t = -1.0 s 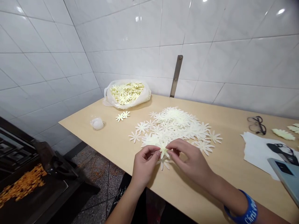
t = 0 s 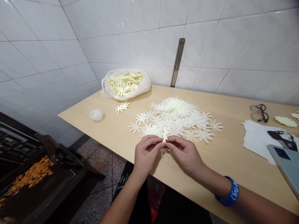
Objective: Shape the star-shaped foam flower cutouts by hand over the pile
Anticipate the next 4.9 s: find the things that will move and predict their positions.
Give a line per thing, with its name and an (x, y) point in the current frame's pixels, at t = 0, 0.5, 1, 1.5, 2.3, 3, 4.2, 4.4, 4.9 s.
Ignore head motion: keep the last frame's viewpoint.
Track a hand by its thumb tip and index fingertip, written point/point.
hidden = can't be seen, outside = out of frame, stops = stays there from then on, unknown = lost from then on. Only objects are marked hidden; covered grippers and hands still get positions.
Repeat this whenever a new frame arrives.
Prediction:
stack of pale yellow flower cutouts: (164, 138) (162, 138) (174, 129) (194, 130) (199, 131) (204, 123) (201, 132) (203, 134) (200, 131)
thin white flower cutout: hidden (157, 135) (160, 130) hidden hidden hidden hidden hidden hidden
left hand: (164, 144)/(165, 140) (153, 135)/(153, 137) (153, 130)/(154, 132) (191, 130)/(196, 129) (199, 130)/(200, 131) (188, 117)/(186, 118) (203, 135)/(205, 133) (205, 137)/(208, 135) (202, 132)/(204, 134)
right hand: (166, 144)/(164, 145) (166, 143)/(166, 145) (176, 136)/(177, 140) (196, 137)/(195, 141) (200, 133)/(199, 136) (205, 130)/(204, 133) (202, 132)/(203, 137) (201, 134)/(204, 140) (202, 132)/(202, 138)

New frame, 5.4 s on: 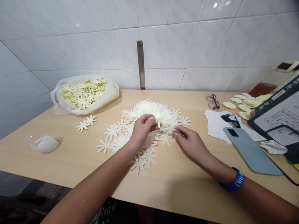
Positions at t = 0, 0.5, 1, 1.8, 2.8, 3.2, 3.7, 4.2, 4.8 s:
stack of pale yellow flower cutouts: (158, 118) (169, 127) (170, 136) (161, 120) (169, 136) (170, 136) (172, 136) (164, 123) (169, 126)
left hand: (157, 118)/(155, 120) (168, 124)/(165, 127) (172, 133)/(171, 136) (160, 120)/(159, 119) (172, 131)/(168, 136) (172, 131)/(170, 135) (172, 134)/(171, 136) (160, 121)/(163, 120) (165, 125)/(165, 127)
right hand: (173, 132)/(172, 134) (175, 129)/(175, 130) (173, 134)/(170, 135) (182, 128)/(182, 129) (172, 135)/(169, 134) (171, 136)/(171, 136) (173, 133)/(174, 136) (183, 126)/(185, 127) (178, 128)/(177, 126)

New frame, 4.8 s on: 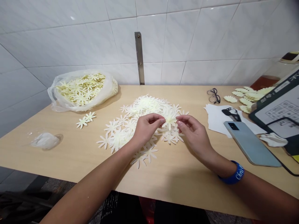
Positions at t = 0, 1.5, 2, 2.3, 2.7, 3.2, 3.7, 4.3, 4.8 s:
stack of pale yellow flower cutouts: (169, 121) (170, 128) (161, 114) (163, 116) (165, 120) (167, 123) (174, 125) (171, 122) (169, 123)
thin white flower cutout: hidden hidden (182, 125) (177, 134) (175, 146) stops
left hand: (165, 120)/(165, 122) (171, 124)/(167, 126) (159, 115)/(157, 115) (161, 116)/(159, 117) (162, 118)/(160, 122) (164, 120)/(162, 126) (170, 124)/(169, 130) (166, 119)/(166, 128) (153, 112)/(152, 120)
right hand: (178, 123)/(177, 121) (176, 126)/(176, 128) (182, 124)/(185, 124) (182, 120)/(177, 116) (187, 121)/(181, 114) (176, 123)/(172, 123) (168, 131)/(169, 119) (170, 127)/(171, 130) (172, 127)/(172, 130)

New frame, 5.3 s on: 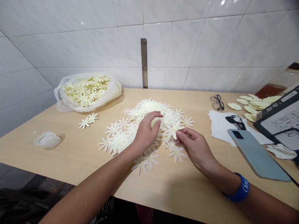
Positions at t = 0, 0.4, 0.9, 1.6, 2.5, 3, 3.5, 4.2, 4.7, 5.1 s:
stack of pale yellow flower cutouts: (175, 129) (173, 134) (172, 134) (172, 135) (171, 136) (172, 131) (174, 130) (173, 135) (173, 130) (176, 136)
left hand: (161, 121)/(165, 120) (172, 131)/(175, 132) (172, 128)/(173, 132) (172, 129)/(172, 133) (173, 132)/(167, 133) (159, 116)/(155, 120) (169, 126)/(170, 123) (174, 132)/(175, 134) (154, 117)/(155, 114) (175, 134)/(178, 133)

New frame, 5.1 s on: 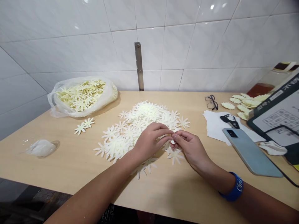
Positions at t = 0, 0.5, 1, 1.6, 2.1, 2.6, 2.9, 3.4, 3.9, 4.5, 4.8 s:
stack of pale yellow flower cutouts: (172, 138) (169, 136) (168, 135) (169, 139) (168, 139) (170, 137) (170, 137) (169, 132) (169, 134) (170, 139) (170, 139)
left hand: (171, 136)/(173, 135) (165, 132)/(167, 133) (151, 122)/(151, 123) (169, 137)/(171, 137) (169, 136)/(170, 139) (168, 137)/(171, 139) (166, 135)/(168, 138) (155, 122)/(153, 123) (165, 130)/(167, 130) (170, 137)/(171, 139) (169, 136)/(170, 139)

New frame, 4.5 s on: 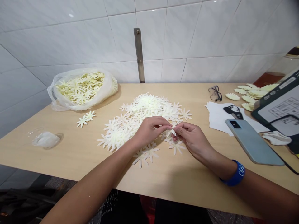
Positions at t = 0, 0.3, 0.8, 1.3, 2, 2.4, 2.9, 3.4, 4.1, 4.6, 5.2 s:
stack of pale yellow flower cutouts: (172, 129) (172, 130) (171, 126) (172, 123) (173, 129) (171, 127) (175, 123) (171, 126) (187, 115) (180, 124) (173, 130)
left hand: (172, 127)/(173, 130) (171, 127)/(172, 130) (163, 115)/(161, 118) (155, 111)/(158, 111) (172, 128)/(175, 130) (169, 123)/(170, 126) (162, 116)/(160, 117) (164, 115)/(164, 121) (168, 122)/(156, 124) (155, 113)/(158, 115) (174, 130)/(172, 128)
right hand: (174, 127)/(174, 133) (173, 128)/(174, 134) (175, 127)/(174, 132) (175, 125)/(173, 131) (173, 128)/(174, 133) (174, 127)/(174, 133) (177, 124)/(177, 131) (174, 128)/(174, 134) (190, 117)/(188, 123) (181, 120)/(180, 127) (173, 127)/(174, 132)

